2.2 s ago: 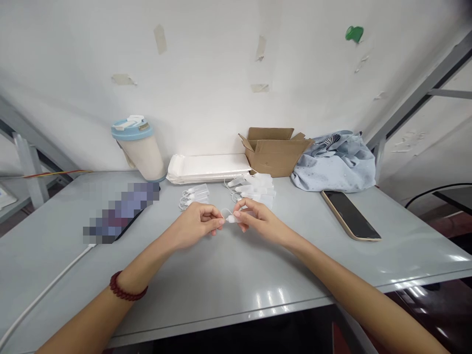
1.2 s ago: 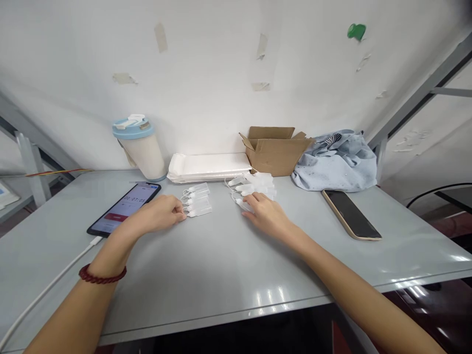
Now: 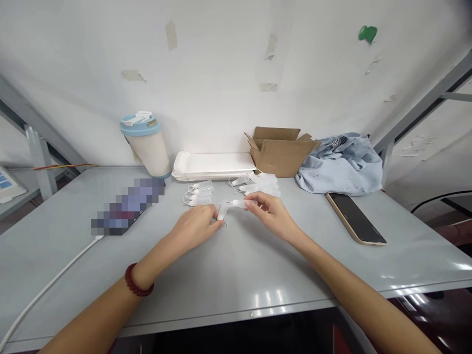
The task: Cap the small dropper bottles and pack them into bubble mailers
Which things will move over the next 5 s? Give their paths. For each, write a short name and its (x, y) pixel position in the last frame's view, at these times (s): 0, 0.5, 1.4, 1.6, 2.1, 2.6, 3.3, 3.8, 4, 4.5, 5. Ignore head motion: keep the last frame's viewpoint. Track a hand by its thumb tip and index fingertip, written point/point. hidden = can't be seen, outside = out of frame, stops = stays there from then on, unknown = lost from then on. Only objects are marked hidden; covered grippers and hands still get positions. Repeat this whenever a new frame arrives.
small clear dropper bottle with white cap: (222, 211) (205, 211) hidden hidden hidden hidden hidden hidden hidden hidden hidden
left hand: (222, 220)/(214, 221) (190, 220)/(188, 224) (221, 204)/(219, 212) (224, 204)/(221, 214) (225, 203)/(224, 213) (228, 205)/(222, 218) (229, 209)/(225, 220) (231, 213)/(227, 223) (231, 214)/(228, 224) (229, 211)/(225, 222) (233, 213)/(227, 222)
right hand: (246, 202)/(242, 204) (246, 201)/(243, 203) (247, 198)/(243, 202) (247, 197)/(243, 204) (248, 196)/(244, 205) (248, 197)/(248, 209) (250, 196)/(255, 213) (247, 199)/(250, 215) (246, 200)/(245, 213) (243, 206)/(240, 208) (243, 207)/(242, 213)

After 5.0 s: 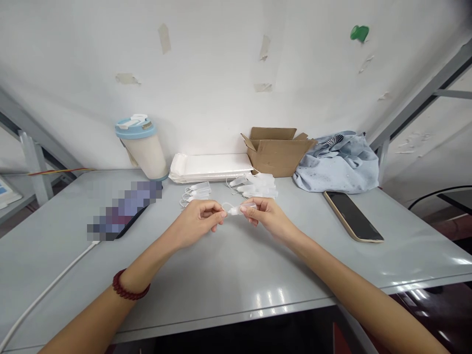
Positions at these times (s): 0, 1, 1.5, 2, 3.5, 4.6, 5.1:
small clear dropper bottle with white cap: (240, 209) (195, 185) (199, 197) (203, 201) stops
small clear dropper bottle with white cap: hidden hidden hidden (251, 200) (240, 201) (238, 203) (235, 206)
left hand: (230, 214)/(225, 223) (183, 192)/(180, 199) (189, 198)/(185, 204) (180, 193)/(184, 185) (222, 206)/(222, 214) stops
right hand: (240, 207)/(240, 213) (246, 203)/(243, 189) (243, 209)/(243, 200) (246, 203)/(242, 199) (251, 194)/(248, 194) (246, 200)/(245, 197) (243, 205)/(242, 205)

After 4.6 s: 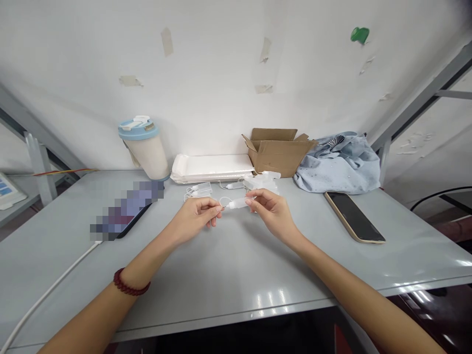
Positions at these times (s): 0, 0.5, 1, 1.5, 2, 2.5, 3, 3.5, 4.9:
small clear dropper bottle with white cap: (239, 204) (236, 207) (240, 211) (241, 212) (241, 215) (240, 213) (235, 210) (200, 191) hidden
small clear dropper bottle with white cap: hidden hidden hidden hidden hidden hidden hidden (252, 203) (244, 209)
left hand: (225, 208)/(221, 217) (224, 208)/(221, 217) (226, 210)/(225, 217) (226, 212)/(225, 219) (227, 217)/(226, 224) (228, 218)/(227, 215) (220, 209)/(219, 215) (189, 192)/(188, 195) (225, 211)/(226, 218)
right hand: (247, 200)/(246, 197) (244, 206)/(243, 205) (237, 211)/(234, 211) (237, 214)/(233, 213) (237, 216)/(234, 217) (235, 214)/(232, 214) (235, 215)/(233, 208) (249, 208)/(244, 201) (242, 211)/(238, 207)

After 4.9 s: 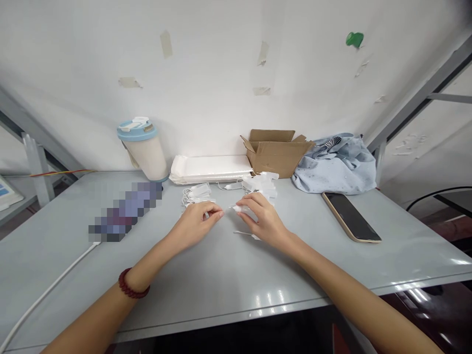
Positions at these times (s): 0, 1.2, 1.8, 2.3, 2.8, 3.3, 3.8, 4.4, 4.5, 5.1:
small clear dropper bottle with white cap: (243, 209) (241, 214) (239, 218) (241, 215) (239, 214) (239, 212) (233, 208) (200, 195) (200, 194) hidden
small clear dropper bottle with white cap: (258, 237) hidden hidden hidden hidden hidden hidden (265, 231) (264, 232) (248, 213)
left hand: (224, 211)/(224, 219) (228, 209)/(223, 221) (231, 213)/(227, 223) (229, 211)/(225, 225) (230, 214)/(224, 225) (228, 210)/(226, 223) (220, 209)/(215, 218) (189, 198)/(181, 210) (186, 196)/(181, 205) (224, 209)/(227, 207)
right hand: (241, 212)/(236, 207) (240, 216)/(232, 213) (239, 220)/(232, 217) (235, 219)/(233, 209) (235, 219)/(236, 213) (235, 219)/(236, 211) (235, 220)/(236, 204) (259, 237)/(260, 222) (261, 240)/(262, 226) (245, 218)/(245, 215)

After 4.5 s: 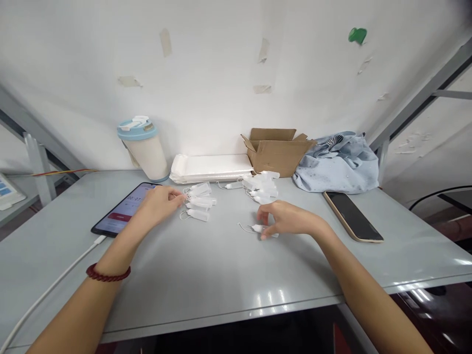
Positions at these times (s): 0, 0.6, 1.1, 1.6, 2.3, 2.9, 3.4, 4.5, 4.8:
small clear dropper bottle with white cap: (265, 231) (249, 212) (247, 213) (245, 218) (245, 214) (245, 216) stops
left hand: (187, 195)/(181, 204) (224, 209)/(227, 207) (224, 208)/(223, 217) (224, 206)/(222, 218) (225, 204)/(224, 211) (230, 210)/(226, 221) stops
right hand: (261, 239)/(262, 226) (245, 217)/(246, 214) (243, 219)/(242, 215) (243, 222)/(239, 218) (243, 220)/(240, 215) (241, 221)/(239, 215) stops

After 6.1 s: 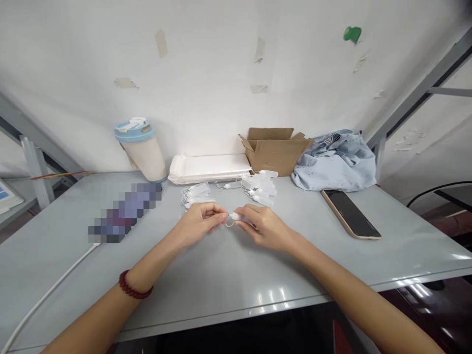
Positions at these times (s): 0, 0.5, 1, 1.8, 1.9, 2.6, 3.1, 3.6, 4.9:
small clear dropper bottle with white cap: (240, 217) (240, 214) (200, 188) hidden hidden hidden hidden hidden hidden
small clear dropper bottle with white cap: hidden hidden hidden (254, 207) (251, 207) (241, 208) stops
left hand: (231, 214)/(228, 220) (228, 214)/(225, 221) (188, 188)/(184, 195) (194, 191)/(195, 190) (206, 196)/(206, 198) (222, 203)/(221, 210) (226, 208)/(226, 216) (226, 209)/(226, 218) (229, 214)/(229, 217)
right hand: (238, 223)/(234, 219) (238, 222)/(234, 216) (256, 200)/(254, 197) (257, 211)/(261, 211) (253, 212)/(255, 211) (244, 209)/(242, 215) (244, 206)/(241, 214) (243, 206)/(241, 215) (241, 211)/(236, 211)

